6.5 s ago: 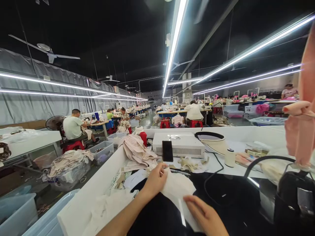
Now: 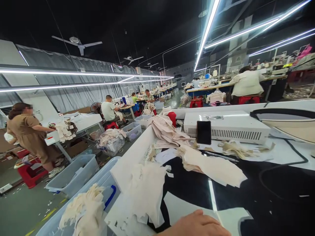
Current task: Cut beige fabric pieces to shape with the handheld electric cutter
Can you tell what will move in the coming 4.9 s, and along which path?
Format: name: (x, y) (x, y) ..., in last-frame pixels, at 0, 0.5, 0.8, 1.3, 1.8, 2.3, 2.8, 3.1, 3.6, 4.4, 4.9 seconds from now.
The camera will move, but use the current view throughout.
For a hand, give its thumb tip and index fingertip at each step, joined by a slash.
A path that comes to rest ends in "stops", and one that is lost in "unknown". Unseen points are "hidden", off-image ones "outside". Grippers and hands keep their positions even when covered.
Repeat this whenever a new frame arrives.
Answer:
pale beige fabric piece: hidden (217, 229) (221, 234) (207, 223) (208, 223) (208, 222) (206, 221) stops

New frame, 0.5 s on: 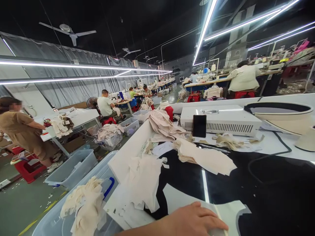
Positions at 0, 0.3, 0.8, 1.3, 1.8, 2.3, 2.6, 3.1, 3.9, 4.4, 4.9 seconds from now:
pale beige fabric piece: (207, 211) (210, 215) (198, 207) (199, 206) (199, 206) (197, 205) stops

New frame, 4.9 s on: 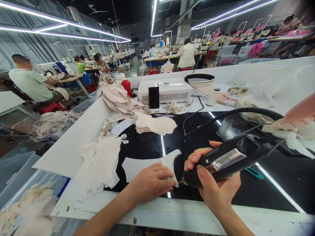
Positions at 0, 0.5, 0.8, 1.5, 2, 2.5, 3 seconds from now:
pale beige fabric piece: (151, 165) (151, 164) (151, 164) (146, 174) (143, 175) stops
black handheld electric cutter: (225, 159) (226, 159) (222, 160) (247, 150) (234, 144) stops
left hand: (175, 189)/(178, 185) (175, 189)/(178, 185) (174, 189)/(178, 184) (176, 194)/(179, 191) (184, 183)/(189, 178) (181, 180)/(186, 175) (180, 180)/(186, 175)
right hand: (194, 162)/(211, 145) (195, 161)/(213, 145) (193, 160)/(210, 145) (213, 151)/(232, 136) (203, 148)/(221, 140) (203, 147)/(222, 138) (203, 146)/(221, 137)

